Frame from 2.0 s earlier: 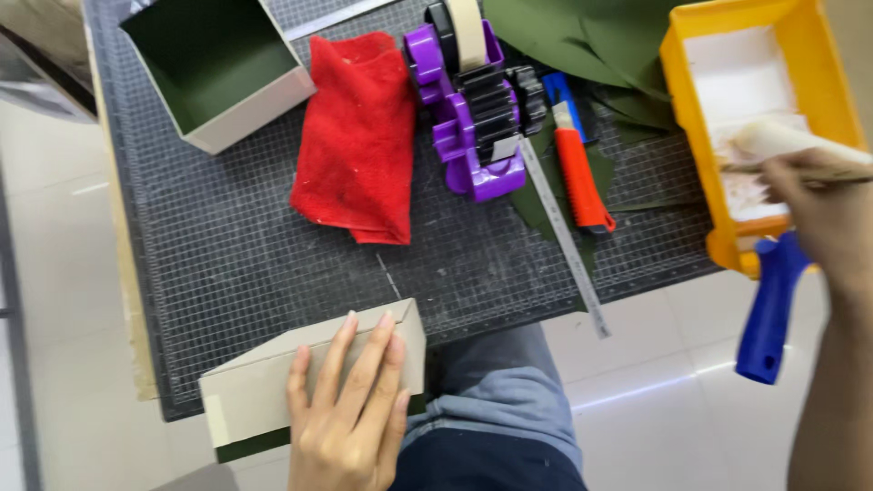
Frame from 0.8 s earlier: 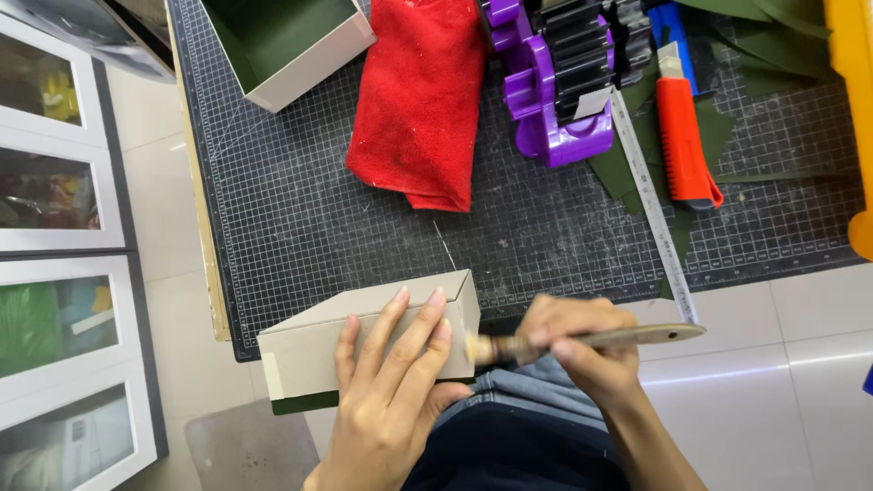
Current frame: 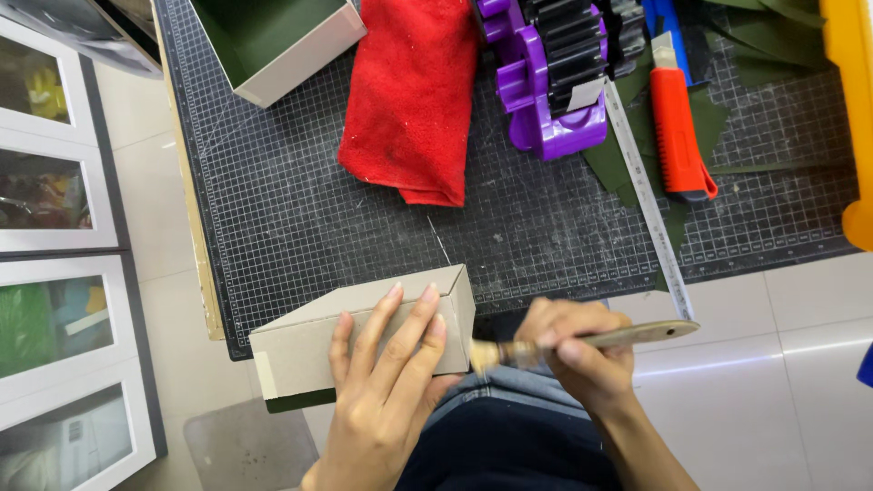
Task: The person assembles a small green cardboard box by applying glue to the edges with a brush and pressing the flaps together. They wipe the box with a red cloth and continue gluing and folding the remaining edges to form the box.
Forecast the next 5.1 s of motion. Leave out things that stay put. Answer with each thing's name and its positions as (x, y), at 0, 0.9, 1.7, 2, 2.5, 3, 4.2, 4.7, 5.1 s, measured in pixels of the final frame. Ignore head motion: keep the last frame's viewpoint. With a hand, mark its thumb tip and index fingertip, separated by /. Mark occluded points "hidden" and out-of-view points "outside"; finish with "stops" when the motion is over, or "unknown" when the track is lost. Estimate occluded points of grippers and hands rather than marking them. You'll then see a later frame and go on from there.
green-lined cardboard box: (362, 341) (363, 344) (355, 356) (353, 362) (350, 349) (351, 333) (353, 324) stops
wooden glue brush: (584, 342) (578, 331) outside stops
piece of masking tape: (587, 93) (587, 93) (587, 93) (571, 103) (452, 259) (428, 335) (416, 322) stops
left hand: (456, 380)/(438, 325) (454, 385)/(439, 330) (463, 395)/(441, 339) (464, 399)/(437, 344) (441, 370)/(429, 328) (440, 361)/(422, 325) (423, 360)/(424, 363) (421, 362)/(430, 358) (424, 360)/(432, 359)
right hand: (561, 357)/(541, 349) (556, 340)/(536, 336) outside (625, 123)/(626, 109) (527, 246)/(531, 252) (497, 335)/(498, 332) (484, 330)/(485, 325) (484, 326)/(489, 327) (480, 323)/(486, 324)

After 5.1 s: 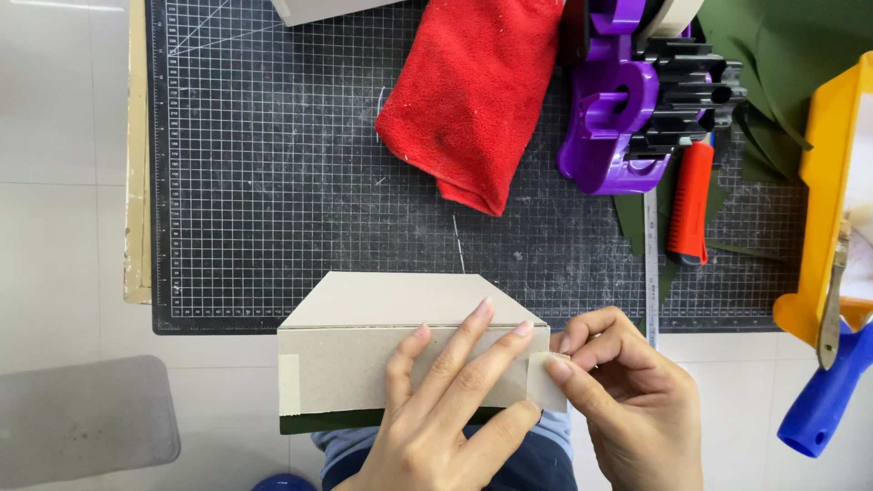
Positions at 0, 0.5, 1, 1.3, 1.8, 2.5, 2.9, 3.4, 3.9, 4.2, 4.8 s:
green-lined cardboard box: (412, 353) (414, 352) (417, 362) (415, 371) (418, 370) (434, 374) (443, 373) (456, 377) (472, 383) (468, 381) (460, 417)
piece of masking tape: (547, 382) (548, 383) (555, 391) (557, 406) (572, 422) (585, 406) (590, 399) hidden hidden hidden hidden
left hand: (524, 418)/(521, 412) (524, 420)/(522, 414) (524, 417)/(519, 406) (531, 426)/(511, 394) (535, 429)/(537, 382) (543, 412)/(556, 372) (545, 410)/(560, 366) (539, 406)/(564, 372) (561, 419)/(572, 374) (564, 425)/(573, 381) (576, 456)/(587, 393)
right hand: (555, 368)/(568, 373) (557, 367)/(569, 374) (544, 381)/(567, 326) (528, 424)/(518, 333) (535, 349)/(525, 327) (562, 367)/(534, 388) (558, 365)/(542, 362) (558, 346)/(543, 353) (567, 375)/(547, 355) (560, 366)/(537, 350) (545, 366)/(532, 317)

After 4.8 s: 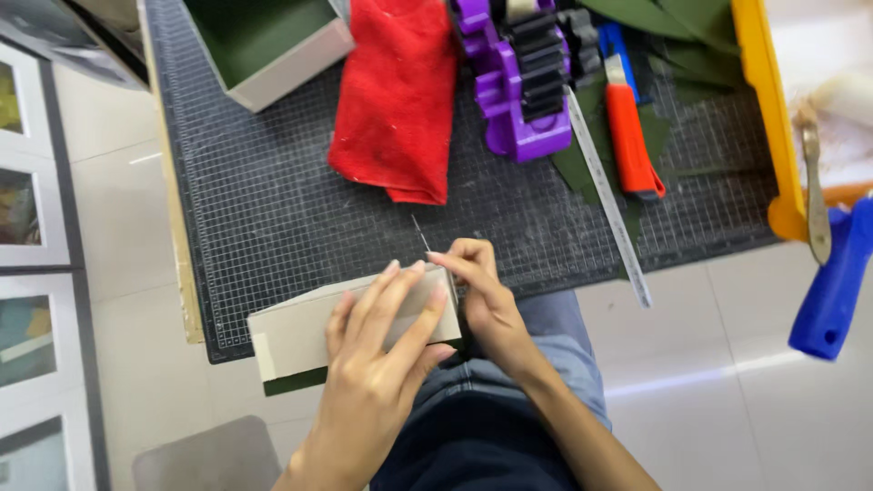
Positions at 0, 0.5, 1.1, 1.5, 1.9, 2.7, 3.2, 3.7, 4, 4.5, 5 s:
green-lined cardboard box: (355, 329) (389, 252) (386, 290) (383, 294) (384, 345) (369, 266) (341, 275) (390, 259) stops
red cloth: (396, 98) (396, 98) (396, 98) (396, 108) (379, 117) (509, 80) (455, 297) (487, 272) (483, 269) (470, 275) (478, 276)
left hand: (452, 346)/(441, 290) (448, 388)/(431, 339) (375, 385)/(381, 364) (368, 393)/(372, 371) (401, 422)/(404, 412) (410, 347)/(411, 325) (342, 326)/(324, 313) (311, 267)/(273, 229) (313, 263)/(275, 225) stops
right hand: (449, 295)/(432, 260) (466, 230)/(459, 226) (388, 146)/(429, 113) (435, 146)/(423, 144) (390, 171)/(391, 157) (632, 8)/(628, 14) (380, 259)/(374, 229) (335, 253)/(325, 238) (329, 258)/(319, 244) (330, 246)/(316, 235) (333, 254)/(325, 239)

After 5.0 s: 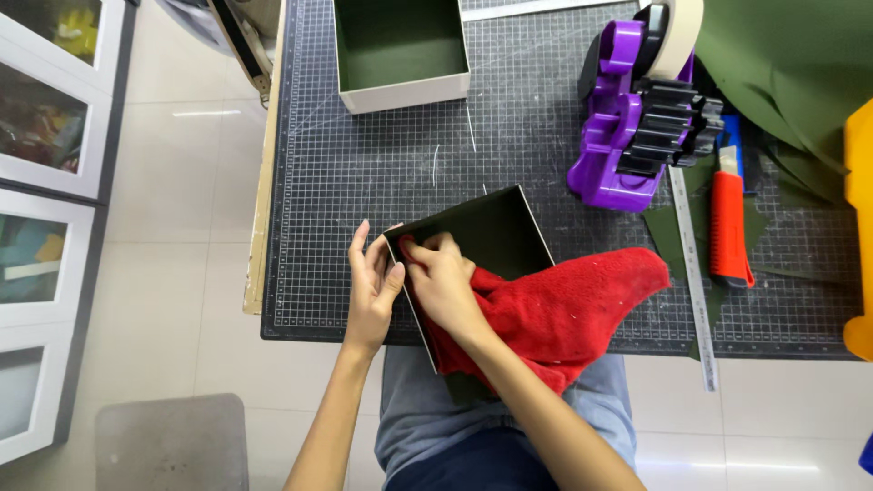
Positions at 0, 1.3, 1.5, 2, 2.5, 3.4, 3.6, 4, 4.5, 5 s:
green-lined cardboard box: (473, 278) (490, 288) (459, 270) (444, 287) (449, 274) (446, 279) stops
red cloth: (548, 314) (756, 296) (768, 324) (577, 308) (529, 286) (513, 294) stops
left hand: (400, 263)/(367, 220) (498, 187)/(524, 166) (427, 184)/(434, 157) (374, 237)/(378, 217) stops
right hand: (409, 259)/(403, 242) outside outside (474, 265)/(477, 239) (395, 253)/(396, 227) (394, 241)/(391, 238) (394, 242)/(389, 237) (394, 238)/(387, 226) (408, 235)/(397, 223) (395, 232)/(384, 220)

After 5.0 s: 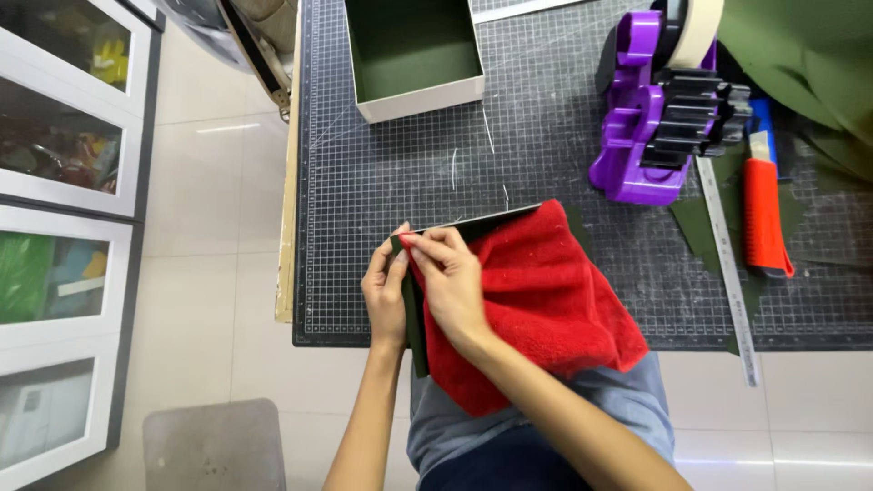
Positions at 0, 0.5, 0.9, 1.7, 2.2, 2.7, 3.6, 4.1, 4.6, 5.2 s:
green-lined cardboard box: (475, 289) (519, 297) (519, 297) (465, 264) (545, 340) (607, 316) (536, 314) (511, 324) (518, 313) (504, 312)
wooden glue brush: outside outside outside outside outside outside outside outside outside (783, 399)
red cloth: (535, 303) (776, 336) (742, 295) (733, 298) stops
left hand: (401, 251)/(406, 227) (421, 245)/(416, 236) (514, 353)/(519, 324) (395, 300)/(417, 288) (411, 308)/(430, 301) (645, 387)/(646, 303) (575, 406)/(569, 392) (565, 424)/(554, 392) (559, 400)/(577, 395) (553, 382)/(567, 402)
right hand: (417, 242)/(406, 231) outside (749, 265)/(756, 272) (786, 303)/(756, 314) (628, 418)/(624, 313) (633, 402)/(695, 305) outside outside outside (662, 425)/(680, 413)

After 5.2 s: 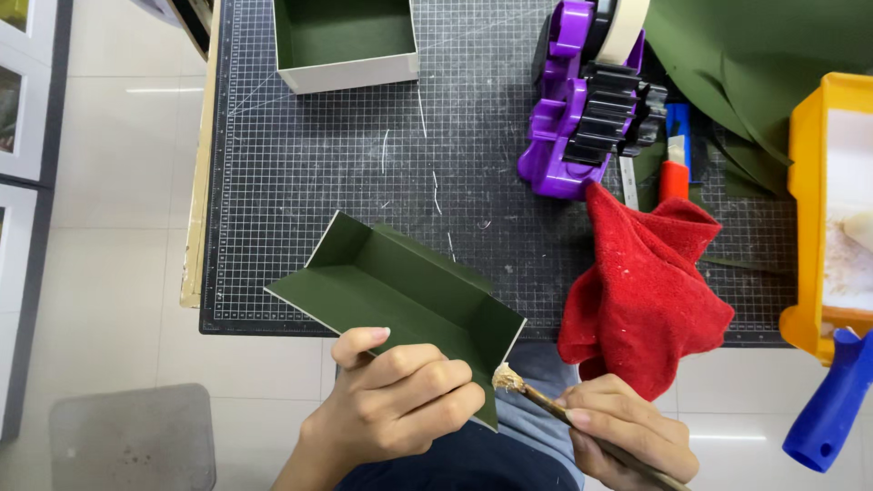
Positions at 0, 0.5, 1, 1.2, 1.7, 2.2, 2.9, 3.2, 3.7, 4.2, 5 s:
green-lined cardboard box: (402, 307) (402, 307) (399, 308) (400, 306) (401, 306) (413, 296) (430, 306) (431, 305) (454, 306) (453, 304) (444, 309)
wooden glue brush: (593, 430) (605, 429) (629, 385) (633, 406) (628, 395) (556, 313) (570, 301) (571, 299) (596, 293) (655, 365) (663, 365)
left hand: (457, 377)/(470, 397) (457, 379)/(468, 398) (455, 379)/(466, 397) (453, 379)/(465, 397) (453, 380)/(465, 396) (495, 376)/(500, 358) (522, 315)/(527, 300) (521, 314)/(526, 300) (525, 315)/(534, 297) (522, 315)/(528, 300) (516, 313)/(508, 302)
right hand: (565, 416)/(579, 405) (576, 395)/(581, 389) (590, 365)/(599, 362) (591, 376)/(597, 371) (592, 374)/(597, 365) (530, 328)/(498, 302) (515, 319)/(494, 301) (515, 320)/(495, 302) (560, 303)/(517, 279) (606, 360)/(581, 349) (606, 354)/(576, 345)

